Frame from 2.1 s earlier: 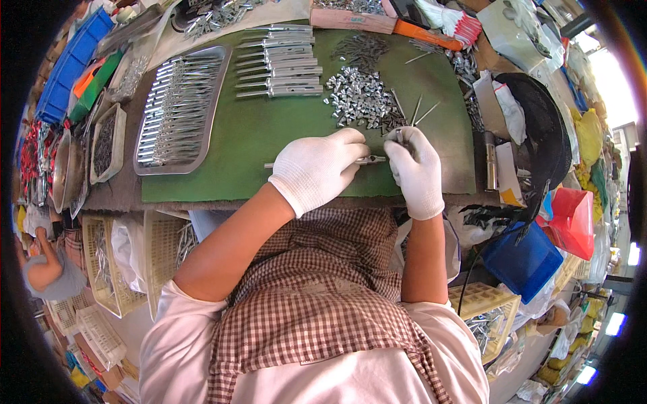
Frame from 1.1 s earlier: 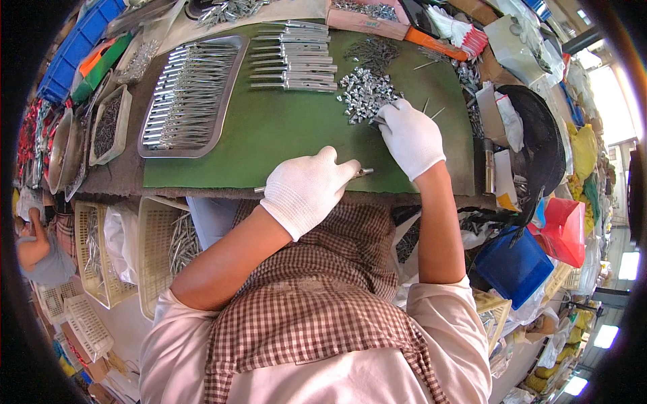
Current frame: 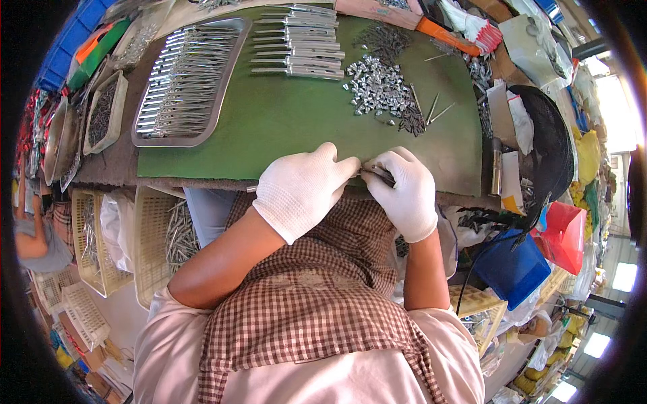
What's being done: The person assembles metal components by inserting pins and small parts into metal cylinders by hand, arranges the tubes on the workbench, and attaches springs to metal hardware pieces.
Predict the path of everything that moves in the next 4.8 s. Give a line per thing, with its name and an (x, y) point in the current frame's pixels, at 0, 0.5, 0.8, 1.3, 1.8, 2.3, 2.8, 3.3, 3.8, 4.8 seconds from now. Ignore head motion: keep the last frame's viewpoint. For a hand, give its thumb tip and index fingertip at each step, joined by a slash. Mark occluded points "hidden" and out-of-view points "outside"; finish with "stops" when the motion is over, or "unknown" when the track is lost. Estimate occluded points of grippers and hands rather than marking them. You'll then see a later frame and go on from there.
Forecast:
silver metal tube assembly: (311, 179) (312, 178) (311, 179) (322, 173) (151, 224) hidden hidden hidden hidden hidden
slim steel rod tool: (382, 175) (404, 148) (413, 152) (411, 167) (429, 155) (385, 135) (395, 146) (411, 150) (459, 107) (437, 106)
left hand: (340, 183)/(349, 167) (338, 181)/(352, 163) (338, 183)/(349, 166) (350, 174)/(344, 169) (161, 227)/(155, 218) (184, 182)/(185, 158) (326, 10)/(311, 10) (318, 26)/(304, 25) (327, 34)/(307, 20) (337, 38)/(322, 25)
right hand: (369, 177)/(372, 168) (399, 150)/(392, 144) (436, 131)/(407, 162) (433, 146)/(395, 177) (449, 135)/(420, 160) (386, 134)/(377, 133) (383, 140)/(369, 121) (403, 140)/(390, 121) (463, 106)/(458, 97) (456, 71)/(451, 64)

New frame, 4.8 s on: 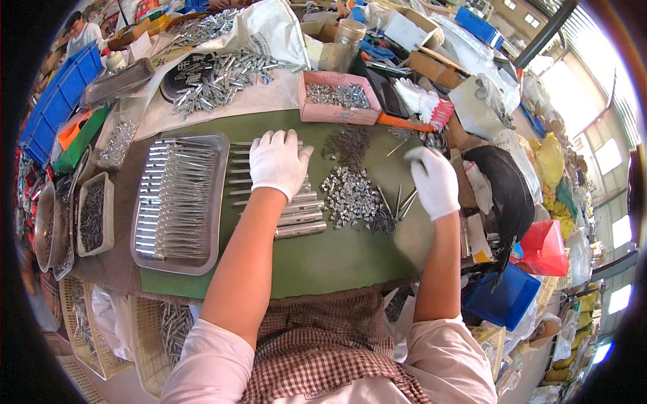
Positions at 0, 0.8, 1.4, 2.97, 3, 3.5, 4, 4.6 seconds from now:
right hand: (415, 163)/(409, 157) (338, 99)/(337, 96) (351, 185)/(348, 177) (323, 139)/(321, 135) (324, 143)/(322, 138) (378, 98)/(403, 83) (380, 98)/(401, 87) (367, 142)/(372, 139)

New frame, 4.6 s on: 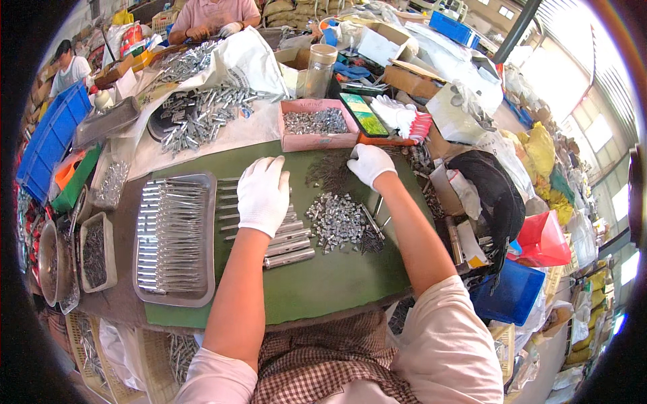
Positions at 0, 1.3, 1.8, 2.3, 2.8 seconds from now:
small dark wire spring: hidden (319, 205) (325, 194) (321, 198) (318, 200)
left hand: (284, 174)/(280, 159) (308, 206)/(311, 200) (329, 250)/(326, 242) (310, 207)/(314, 197) (309, 203)/(313, 198)
right hand: (351, 163)/(356, 159) (324, 207)/(319, 202) (332, 196)/(330, 191) (325, 202)/(322, 193) (322, 205)/(323, 198)

